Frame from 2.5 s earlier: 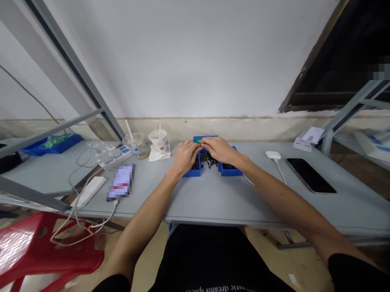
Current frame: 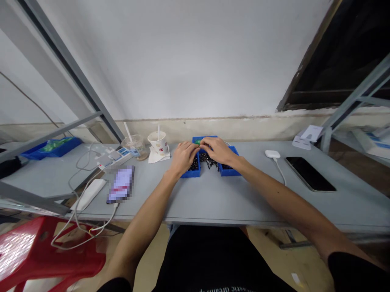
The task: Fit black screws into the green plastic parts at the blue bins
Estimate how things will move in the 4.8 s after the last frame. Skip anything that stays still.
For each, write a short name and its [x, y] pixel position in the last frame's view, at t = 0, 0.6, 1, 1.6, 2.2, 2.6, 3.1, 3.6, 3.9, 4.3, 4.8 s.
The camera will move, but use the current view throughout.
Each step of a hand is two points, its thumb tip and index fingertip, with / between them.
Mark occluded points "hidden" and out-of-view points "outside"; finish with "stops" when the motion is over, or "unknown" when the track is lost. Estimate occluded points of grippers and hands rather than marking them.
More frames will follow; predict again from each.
small black screw: hidden hidden hidden hidden [204, 159] [204, 148] [201, 148] [200, 147] [200, 147] [200, 147] hidden
right hand: [201, 146]/[199, 149] [200, 145]/[202, 150] [200, 144]/[203, 154] [206, 165]/[200, 168] [208, 162]/[204, 164] [205, 149]/[203, 149] [203, 148]/[199, 149] [201, 147]/[201, 152] [200, 146]/[202, 152] [202, 148]/[200, 149] [201, 148]/[203, 153]

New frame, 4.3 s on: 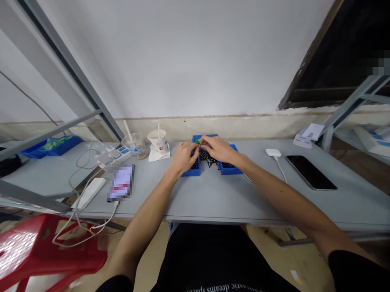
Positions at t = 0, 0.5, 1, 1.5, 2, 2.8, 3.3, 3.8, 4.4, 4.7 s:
small black screw: hidden hidden hidden hidden [203, 153] [201, 146] [201, 145] [200, 146] hidden hidden
left hand: [198, 148]/[199, 151] [199, 149]/[200, 153] [197, 147]/[197, 151] [188, 143]/[189, 146] [198, 149]/[201, 147] [201, 148]/[200, 149] [202, 149]/[201, 149] [200, 148]/[200, 149] [196, 146]/[194, 148] [191, 142]/[189, 146]
right hand: [202, 146]/[200, 147] [201, 147]/[203, 151] [203, 146]/[204, 154] [206, 163]/[202, 167] [207, 155]/[203, 157] [202, 147]/[201, 147] [201, 144]/[202, 150] [202, 147]/[202, 151] [204, 151]/[204, 155] [208, 159]/[205, 161]

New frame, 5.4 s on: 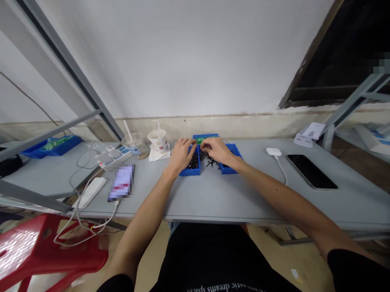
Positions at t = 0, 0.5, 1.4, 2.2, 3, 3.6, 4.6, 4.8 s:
small black screw: hidden hidden hidden hidden hidden [202, 154] [200, 144] [200, 145]
left hand: [196, 145]/[198, 145] [199, 148]/[199, 149] [201, 147]/[201, 147] [199, 146]/[199, 146] [191, 148]/[190, 149] [197, 147]/[200, 145] stops
right hand: [204, 149]/[201, 152] [200, 145]/[199, 146] [201, 144]/[203, 150] [202, 144]/[202, 149] [205, 158]/[204, 161] [206, 156]/[206, 158] [202, 145]/[199, 146] [203, 144]/[198, 146]

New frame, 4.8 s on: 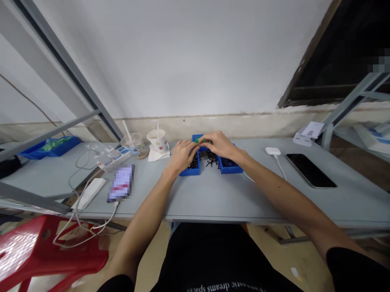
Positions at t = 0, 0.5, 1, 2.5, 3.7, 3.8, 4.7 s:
left hand: [199, 147]/[199, 147] [199, 147]/[199, 149] [198, 147]/[197, 150] [191, 149]/[193, 148] [193, 149]/[196, 148] [192, 149]/[196, 148] [197, 151]/[201, 147]
right hand: [202, 144]/[198, 146] [199, 143]/[201, 150] [200, 145]/[197, 148] [205, 158]/[204, 162] [203, 164]/[201, 163] [203, 164]/[201, 162] [204, 154]/[202, 155]

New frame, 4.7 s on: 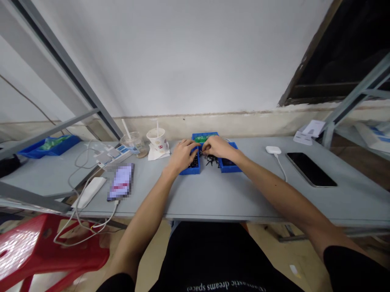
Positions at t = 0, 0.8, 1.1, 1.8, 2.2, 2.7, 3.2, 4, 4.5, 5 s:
small black screw: [202, 150] [200, 146] [197, 143] [198, 143] [199, 144] [197, 143] hidden hidden hidden hidden
left hand: [197, 150]/[201, 146] [200, 148]/[198, 150] [196, 143]/[197, 144] [197, 145]/[198, 147] [198, 146]/[198, 148] [197, 145]/[196, 148] [198, 146]/[197, 149] [190, 151]/[188, 152] [192, 149]/[193, 147] [199, 149]/[199, 147]
right hand: [204, 153]/[202, 154] [201, 147]/[199, 150] [199, 144]/[195, 143] [198, 141]/[199, 147] [200, 143]/[201, 150] [199, 144]/[197, 146] [198, 144]/[200, 148] [209, 155]/[207, 158] [207, 156]/[205, 160] [201, 146]/[200, 145]

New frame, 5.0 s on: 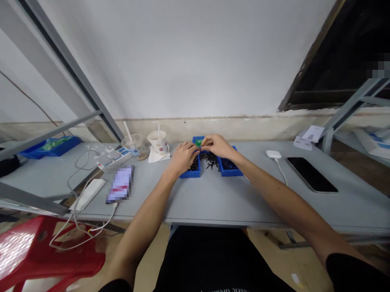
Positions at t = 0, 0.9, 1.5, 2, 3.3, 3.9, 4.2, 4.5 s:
left hand: [200, 152]/[200, 151] [199, 150]/[199, 151] [199, 149]/[198, 151] [194, 145]/[194, 148] [198, 149]/[199, 148] stops
right hand: [202, 149]/[201, 148] [201, 148]/[199, 149] [202, 148]/[202, 152] [209, 154]/[207, 157] [202, 149]/[197, 151] [202, 144]/[198, 146] [201, 144]/[198, 147] [199, 144]/[201, 152]

